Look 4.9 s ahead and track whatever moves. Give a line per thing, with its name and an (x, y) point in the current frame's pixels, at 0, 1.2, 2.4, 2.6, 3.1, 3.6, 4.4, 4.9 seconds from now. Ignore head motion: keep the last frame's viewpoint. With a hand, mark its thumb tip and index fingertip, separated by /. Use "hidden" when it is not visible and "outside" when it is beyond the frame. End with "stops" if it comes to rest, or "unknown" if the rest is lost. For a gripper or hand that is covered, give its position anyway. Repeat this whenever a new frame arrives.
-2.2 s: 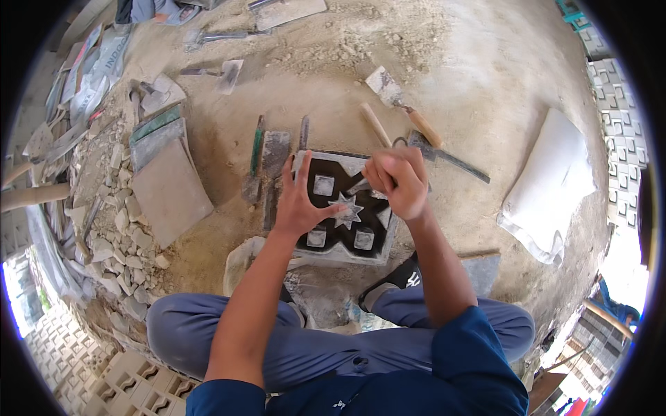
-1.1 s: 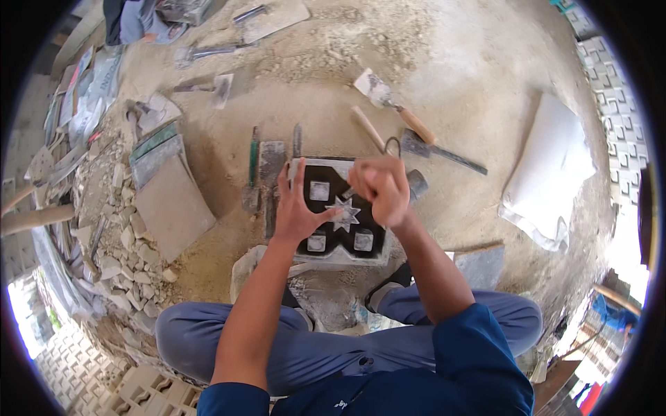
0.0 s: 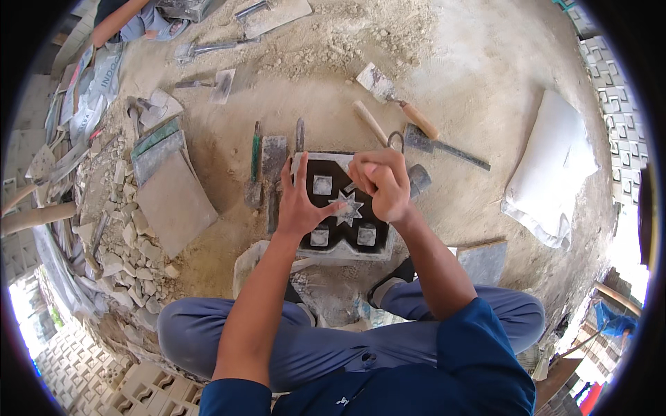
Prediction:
metal tamper with flat square head: (352, 186) (350, 179) (350, 180) (349, 179) (357, 187) (375, 208) (364, 189) (369, 188)
right hand: (370, 160)/(372, 183) (364, 172)/(371, 181) (391, 156)/(388, 182) (385, 142)/(377, 173) (395, 157)/(384, 199) (455, 209)/(411, 232) (386, 149)/(380, 189) (415, 152)/(390, 190)

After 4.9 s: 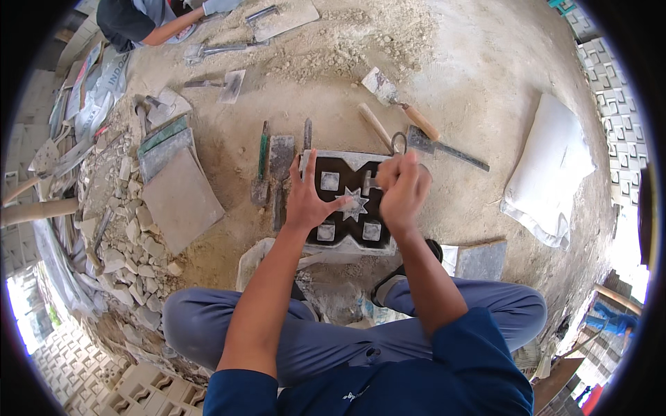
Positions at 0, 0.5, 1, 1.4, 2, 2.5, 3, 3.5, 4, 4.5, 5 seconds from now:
metal tamper with flat square head: (371, 183) (371, 178) (368, 180) (359, 179) (366, 186) (363, 186) (374, 196) (458, 210) (424, 133) (391, 130) (391, 134)
left hand: (350, 202)/(311, 150) (350, 198)/(310, 145) (346, 203)/(307, 150) (346, 202)/(306, 150) (346, 203)/(307, 151) (346, 200)/(307, 149) (345, 198)/(308, 147) (333, 181)/(300, 148) (323, 174)/(302, 143) (325, 178)/(307, 146) (327, 178)/(306, 147)
right hand: (413, 149)/(390, 185) (404, 144)/(384, 180) (417, 151)/(395, 185) (390, 140)/(376, 180) (402, 152)/(386, 188) (387, 151)/(376, 188) (404, 156)/(387, 190) (525, 169)/(502, 196) (479, 136)/(472, 145) (447, 140)/(439, 141) (404, 130)/(407, 112)

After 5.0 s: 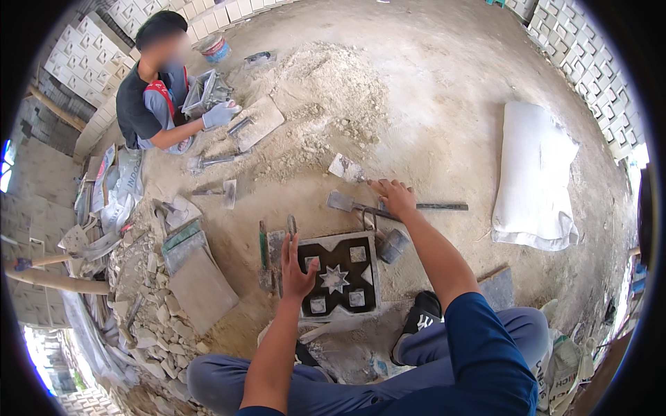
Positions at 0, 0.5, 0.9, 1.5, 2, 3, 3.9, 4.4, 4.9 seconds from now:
square trowel with wooden handle: (366, 180) (388, 156) (380, 156) (364, 131) (373, 136) (388, 284) (384, 293) (401, 229) (387, 166)
left hand: (317, 259)/(295, 236) (316, 261)/(295, 237) (317, 262)/(296, 237) (318, 266)/(294, 239) (316, 264)/(295, 238) (325, 272)/(303, 249) (311, 279)/(295, 259) (319, 261)/(299, 239) (317, 257)/(298, 232)
right hand: (383, 198)/(382, 181) (403, 169)/(393, 157) (390, 169)/(386, 164) (376, 141)/(370, 137) (386, 152)/(377, 139) (427, 289)/(405, 278) (421, 290)/(397, 290) (423, 242)/(410, 226) (398, 180)/(392, 171)

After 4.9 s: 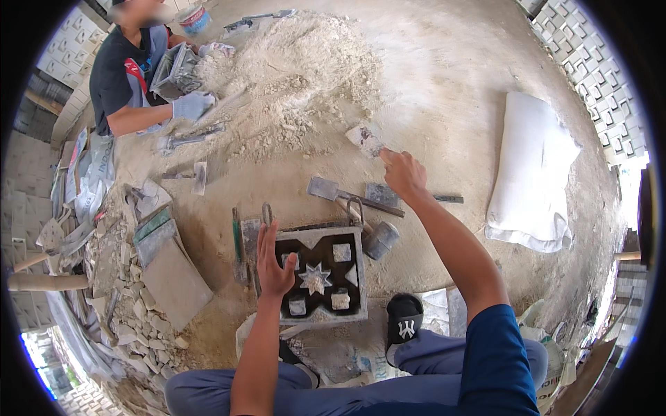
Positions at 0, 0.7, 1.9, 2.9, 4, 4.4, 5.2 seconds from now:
square trowel with wooden handle: (380, 152) (342, 125) (352, 105) (343, 111) (345, 122) (360, 128) (381, 278)
left hand: (296, 254)/(275, 224) (301, 262)/(276, 228) (303, 258)/(279, 228) (302, 257)/(278, 228) (304, 259)/(280, 228) (303, 257)/(281, 226) (298, 281)/(279, 254)
right hand: (390, 167)/(384, 156) (352, 132)/(345, 126) (362, 125)/(355, 107) (353, 135)/(346, 118) (355, 128)/(349, 128) (374, 135)/(372, 137) (402, 289)/(396, 268)

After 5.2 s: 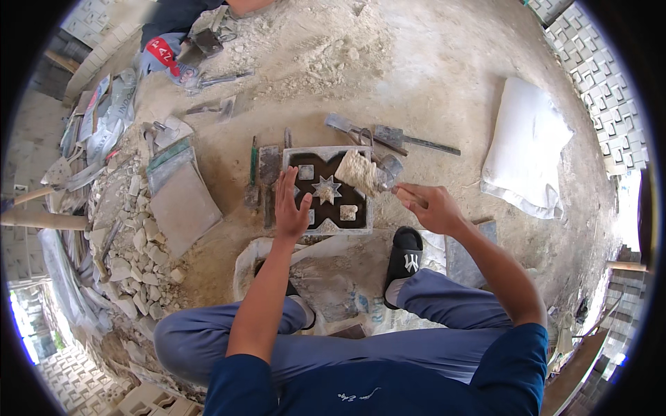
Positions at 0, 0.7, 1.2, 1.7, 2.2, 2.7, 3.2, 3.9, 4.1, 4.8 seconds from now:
metal tamper with flat square head: (362, 132) (362, 132) (362, 132) (362, 132) (362, 132) (362, 132) (362, 132) (364, 132) (360, 135) (354, 114)
square trowel with wooden handle: (388, 187) (383, 192) (382, 196) (383, 192) (388, 177) (369, 94) (363, 81) stops
left hand: (310, 193)/(295, 168) (310, 199)/(295, 174) (309, 200)/(294, 174) (308, 200)/(293, 174) (311, 196)/(294, 173) (313, 180)/(295, 157) (313, 183)/(295, 157) (309, 179)/(295, 155) (310, 180)/(295, 156) (315, 185)/(298, 157)
right hand: (407, 201)/(401, 183) (405, 214)/(394, 198) (404, 216)/(391, 199) (406, 214)/(394, 197) (404, 195)/(398, 178) (375, 110)/(379, 103) (380, 100)/(379, 90) (393, 151)/(394, 144) (389, 150)/(390, 142) (401, 89)/(393, 109)

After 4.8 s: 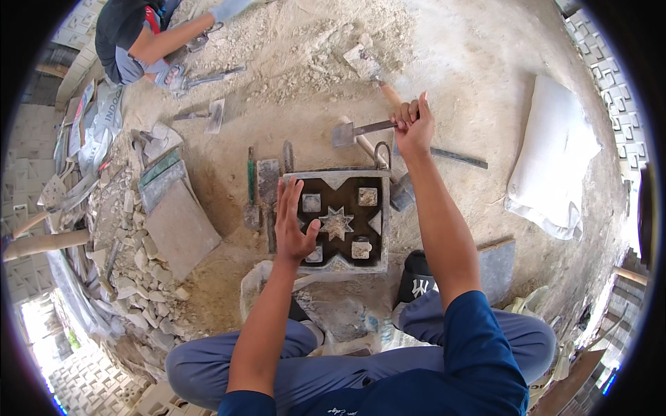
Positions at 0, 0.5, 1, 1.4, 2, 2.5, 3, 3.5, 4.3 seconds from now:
metal tamper with flat square head: (369, 128) (403, 244) (371, 275) (368, 261) (361, 248) (361, 248) (354, 246) (356, 248) (360, 251)
left hand: (321, 217)/(300, 181) (320, 210)/(300, 178) (333, 223)/(327, 194) (334, 226)/(333, 203) (335, 218)/(334, 194) (329, 217)/(327, 194) (327, 216)/(327, 193) (324, 213)/(324, 190) (318, 211)/(320, 189)
right hand: (427, 92)/(417, 118) (545, 194)/(480, 226) (449, 235)/(422, 258) (419, 243)/(407, 262) (393, 207)/(393, 233) (381, 201)/(386, 228) (382, 222)/(382, 244) (376, 222)/(377, 246) (392, 225)/(391, 250)

